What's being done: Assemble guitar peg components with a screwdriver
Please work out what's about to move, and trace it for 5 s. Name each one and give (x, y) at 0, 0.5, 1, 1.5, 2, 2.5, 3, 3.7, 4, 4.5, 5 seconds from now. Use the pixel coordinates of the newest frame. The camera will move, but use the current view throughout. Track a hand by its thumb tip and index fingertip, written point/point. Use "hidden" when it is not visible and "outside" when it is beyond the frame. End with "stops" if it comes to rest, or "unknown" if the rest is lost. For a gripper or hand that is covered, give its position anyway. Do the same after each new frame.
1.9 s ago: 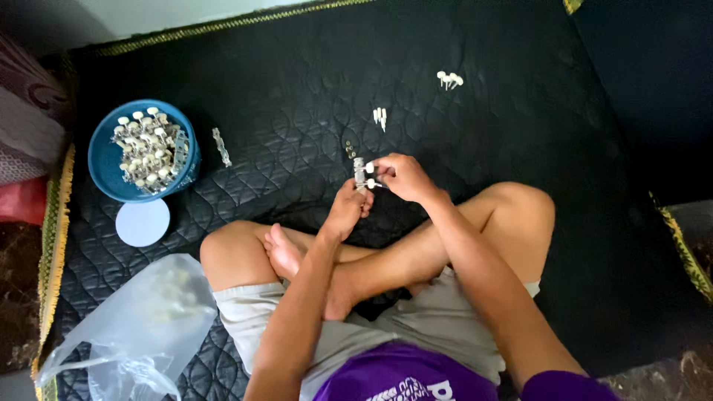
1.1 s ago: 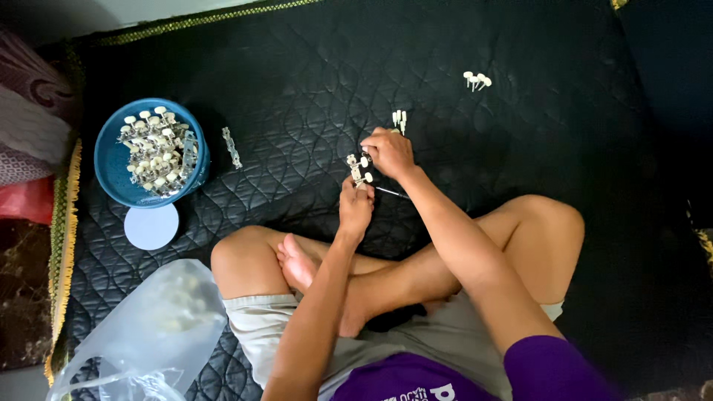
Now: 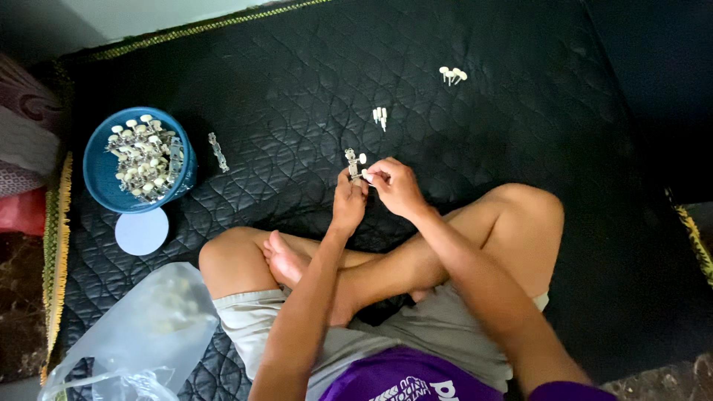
metal guitar tuner plate with white knobs: (354, 170) (359, 172) (358, 172) (360, 174) (360, 174) (350, 171) (342, 167) stops
black-handled screwdriver: hidden hidden hidden hidden hidden (388, 190) (389, 176) (377, 167) (374, 171) stops
left hand: (355, 183)/(356, 170) (358, 183)/(360, 172) (356, 185)/(360, 172) (360, 185)/(365, 178) (360, 188)/(370, 188) (353, 189)/(357, 176) (346, 181)/(345, 169) stops
right hand: (370, 176)/(367, 174) (362, 173)/(358, 170) (362, 174)/(361, 171) (364, 176)/(363, 173) (359, 180)/(360, 176) (385, 190)/(390, 181) (391, 184)/(396, 173) (384, 171)/(374, 164) (379, 174)/(371, 169) stops

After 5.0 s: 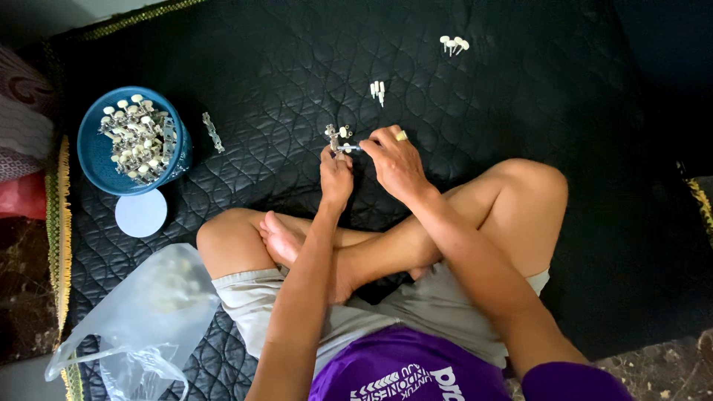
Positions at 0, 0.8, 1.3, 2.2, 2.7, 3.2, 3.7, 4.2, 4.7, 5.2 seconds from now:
left hand: (337, 156)/(336, 146) (336, 159)/(334, 149) (339, 156)/(329, 142) (338, 158)/(319, 138) (338, 155)/(317, 136) (336, 155)/(313, 137) stops
right hand: (372, 148)/(363, 148) (371, 153)/(361, 153) (372, 152)/(363, 152) (371, 153)/(372, 149) (372, 160)/(370, 151) (368, 162)/(368, 152) (365, 169)/(368, 157) stops

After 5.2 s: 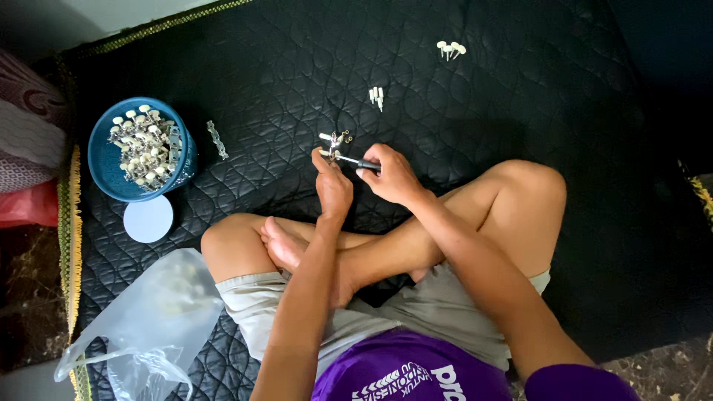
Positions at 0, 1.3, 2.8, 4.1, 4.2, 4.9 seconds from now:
left hand: (336, 166)/(316, 148) (335, 171)/(330, 147) (332, 167)/(334, 145) (338, 165)/(315, 147) (337, 164)/(316, 148) (328, 164)/(309, 149)
right hand: (361, 172)/(366, 159) (369, 160)/(370, 162) (367, 160)/(369, 163) stops

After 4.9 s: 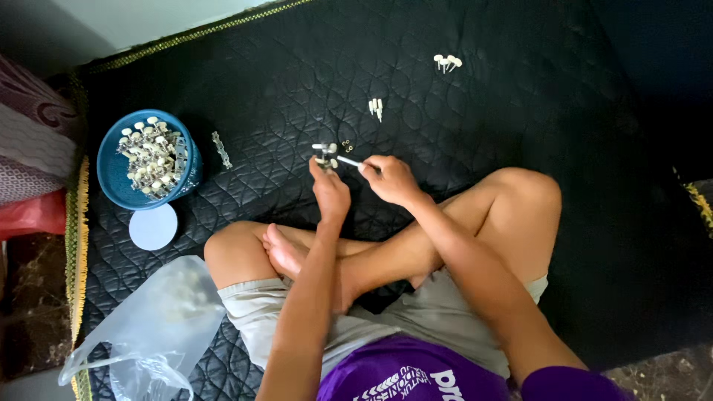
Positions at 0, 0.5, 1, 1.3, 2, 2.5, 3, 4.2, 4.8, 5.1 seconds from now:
metal guitar tuner plate with white knobs: (326, 162) (333, 158) (345, 160) (345, 161) (349, 162) stops
left hand: (330, 171)/(311, 156) (339, 171)/(339, 152) (344, 162)/(354, 158) (342, 161)/(352, 158) (346, 162)/(355, 158) stops
right hand: (362, 166)/(359, 166) (375, 167)/(383, 160) (354, 171)/(350, 166) (356, 171)/(354, 175) (361, 160)/(359, 150) (365, 152)/(362, 162) (367, 153)/(364, 157) (359, 156)/(363, 155) (362, 161)/(358, 153) (366, 154)/(360, 161)

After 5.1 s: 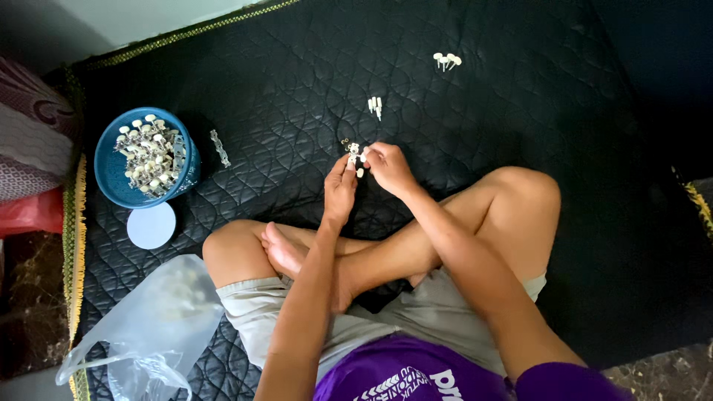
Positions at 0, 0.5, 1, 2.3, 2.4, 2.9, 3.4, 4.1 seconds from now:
right hand: (367, 154)/(361, 161) (367, 152)/(364, 154) (361, 154)/(362, 154) (357, 165)/(357, 170) (357, 163)/(357, 172) (355, 171)/(350, 165) (357, 167)/(355, 174) (360, 160)/(358, 160)

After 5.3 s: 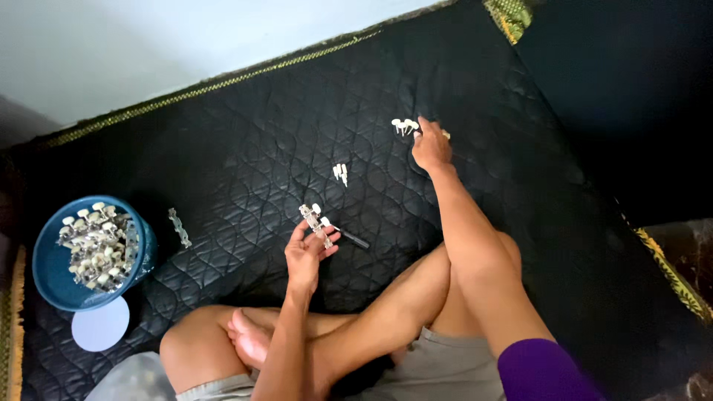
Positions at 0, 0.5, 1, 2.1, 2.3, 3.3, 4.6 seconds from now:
metal guitar tuner plate with white knobs: (316, 226) (318, 227) (312, 235) (319, 240) (320, 240) (321, 247) (317, 237)
tuning peg with white knob: (413, 127) (418, 137) (399, 159) (329, 270) (331, 270) (327, 271) (328, 262)
left hand: (323, 233)/(315, 219) (322, 233)/(319, 221) (305, 233)/(310, 230) (314, 240)/(319, 230) (316, 239)/(320, 229) (317, 243)/(322, 239) (323, 247)/(316, 228)
right hand: (417, 133)/(420, 118) (410, 145)/(419, 136) (403, 155)/(402, 151) (335, 262)/(321, 259) (336, 261)/(323, 259) (336, 262)/(318, 262) (335, 260)/(324, 248)

